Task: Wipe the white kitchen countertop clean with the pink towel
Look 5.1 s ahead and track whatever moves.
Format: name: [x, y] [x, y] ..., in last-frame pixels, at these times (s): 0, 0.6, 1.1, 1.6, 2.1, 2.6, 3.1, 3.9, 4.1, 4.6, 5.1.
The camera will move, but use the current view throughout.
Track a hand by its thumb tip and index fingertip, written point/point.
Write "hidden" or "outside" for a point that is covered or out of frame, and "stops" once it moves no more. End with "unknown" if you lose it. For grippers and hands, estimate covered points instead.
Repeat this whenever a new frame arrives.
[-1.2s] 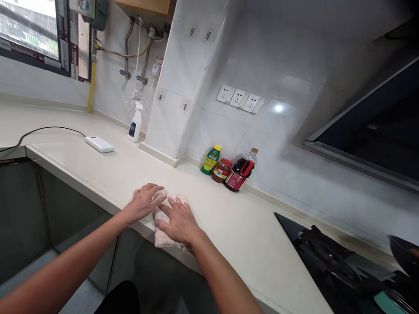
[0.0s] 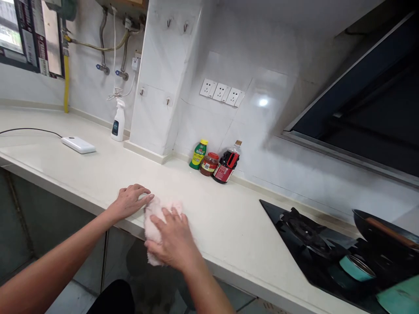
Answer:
pink towel: [162, 229] [308, 290] outside [262, 266] [275, 250] [248, 199] [222, 197] [148, 177] [124, 183] [237, 212] [206, 213]
left hand: [152, 196]/[150, 195] [153, 196]/[150, 195] [153, 199]/[150, 196] [153, 199]/[150, 196] [152, 202]/[150, 197] [148, 207]/[150, 199] [150, 205]/[153, 198] [146, 196]/[147, 186] [143, 192]/[144, 185] [147, 195]/[145, 194] [152, 201]/[149, 199]
right hand: [146, 243]/[152, 216] [305, 302]/[310, 290] [363, 308]/outside [265, 253]/[265, 253] [264, 246]/[271, 238] [240, 194]/[244, 194] [216, 191]/[219, 190] [140, 184]/[142, 175] [126, 197]/[122, 185] [228, 203]/[231, 202] unknown

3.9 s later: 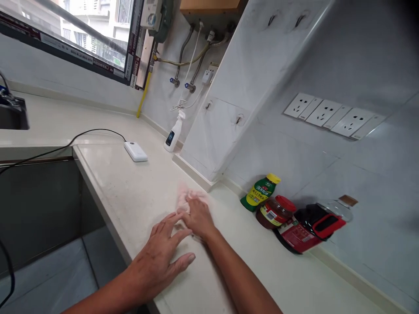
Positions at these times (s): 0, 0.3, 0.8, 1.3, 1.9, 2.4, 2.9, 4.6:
pink towel: [191, 205] [164, 208] outside outside [181, 285] outside outside outside
left hand: [187, 254]/[192, 236] [185, 244]/[188, 229] [187, 247]/[185, 239] [193, 263]/[189, 250] [187, 240]/[188, 234] [188, 254]/[186, 241] [193, 263]/[189, 246] [194, 264]/[190, 250]
right hand: [180, 213]/[185, 199] [161, 229]/[161, 210] outside/[316, 301] unknown

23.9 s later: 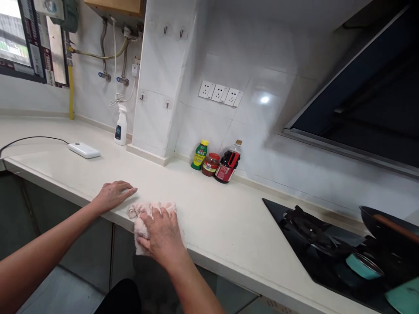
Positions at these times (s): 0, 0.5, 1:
pink towel: [152, 225] [266, 272] [273, 280]
right hand: [138, 241]/[141, 215] [274, 298]/[259, 258] [269, 292]/[259, 268]

